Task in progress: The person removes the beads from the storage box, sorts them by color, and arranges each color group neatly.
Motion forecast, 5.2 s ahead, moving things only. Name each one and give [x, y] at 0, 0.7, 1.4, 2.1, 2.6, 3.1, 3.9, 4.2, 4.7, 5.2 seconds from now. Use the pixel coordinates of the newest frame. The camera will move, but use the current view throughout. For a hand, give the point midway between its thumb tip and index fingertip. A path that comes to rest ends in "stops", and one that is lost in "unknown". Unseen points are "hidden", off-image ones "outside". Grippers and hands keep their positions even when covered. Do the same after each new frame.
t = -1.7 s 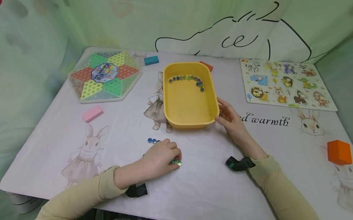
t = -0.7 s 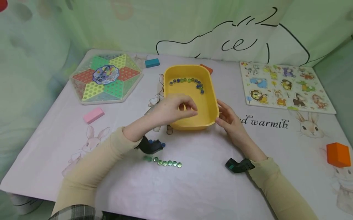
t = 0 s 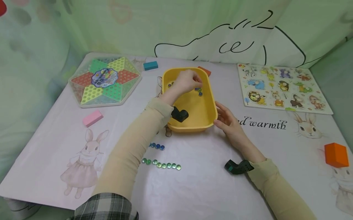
blue glass bead: [200, 94] hidden hidden [195, 92] [190, 124] [170, 143] [168, 148] stops
left hand: [210, 84] [209, 94] [206, 93] [202, 93] [196, 123] [177, 144] [176, 149] [176, 149] [176, 148] [173, 117]

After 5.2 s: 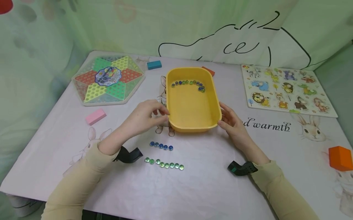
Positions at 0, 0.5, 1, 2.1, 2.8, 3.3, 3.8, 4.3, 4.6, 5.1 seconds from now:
blue glass bead: [200, 89] [200, 89] [200, 89] hidden [202, 86] [197, 109] [182, 141] [177, 149] stops
left hand: [178, 117] [194, 80] [205, 75] [207, 90] [209, 83] [203, 110] [190, 142] [185, 150] stops

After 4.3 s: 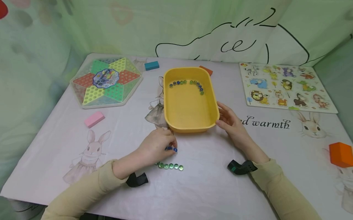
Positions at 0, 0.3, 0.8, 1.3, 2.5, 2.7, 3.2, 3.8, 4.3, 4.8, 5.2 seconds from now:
green glass bead: [202, 93] [202, 93] [202, 93] [202, 93] [202, 93] [202, 93] [202, 93] hidden hidden hidden [206, 99]
left hand: [183, 150] [183, 150] [184, 152] [184, 153] [206, 87] [211, 83] [212, 89] [209, 95] [208, 96] [212, 93] [213, 99]

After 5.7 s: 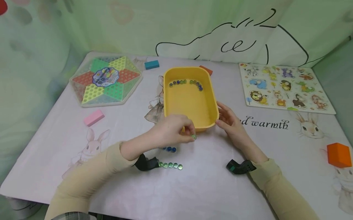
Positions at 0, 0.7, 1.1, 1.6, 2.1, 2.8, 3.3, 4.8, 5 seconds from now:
green glass bead: [194, 137] [188, 168] stops
blue glass bead: [201, 89] [201, 89] [201, 89] [201, 89] [201, 89] hidden hidden [201, 116] [193, 138]
left hand: [202, 138] [194, 167] [193, 167] [193, 167] [204, 157] [211, 88] [209, 88] [208, 117] [200, 137]

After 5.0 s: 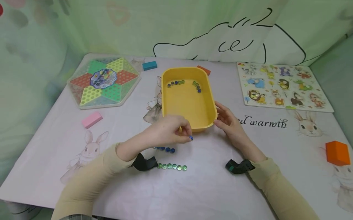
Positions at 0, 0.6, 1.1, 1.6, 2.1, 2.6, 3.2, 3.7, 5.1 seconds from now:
blue glass bead: [191, 138] [179, 152] stops
blue glass bead: [199, 91] [199, 91] [199, 91] [199, 91] [199, 91] [199, 91] hidden hidden [184, 150]
left hand: [198, 137] [187, 153] [185, 151] [199, 140] [212, 90] [210, 91] [207, 98] [211, 96] [192, 150]

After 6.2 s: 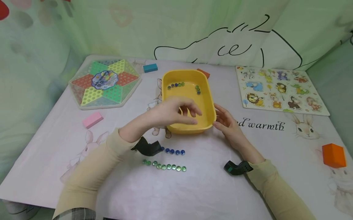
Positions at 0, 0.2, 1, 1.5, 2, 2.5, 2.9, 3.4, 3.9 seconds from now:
blue glass bead: [199, 93] hidden hidden hidden hidden [192, 101] [198, 144] [191, 153] [188, 153]
left hand: [206, 120] [211, 96] [208, 90] [207, 96] [207, 91] [200, 103] [204, 143] [198, 154] [195, 153]

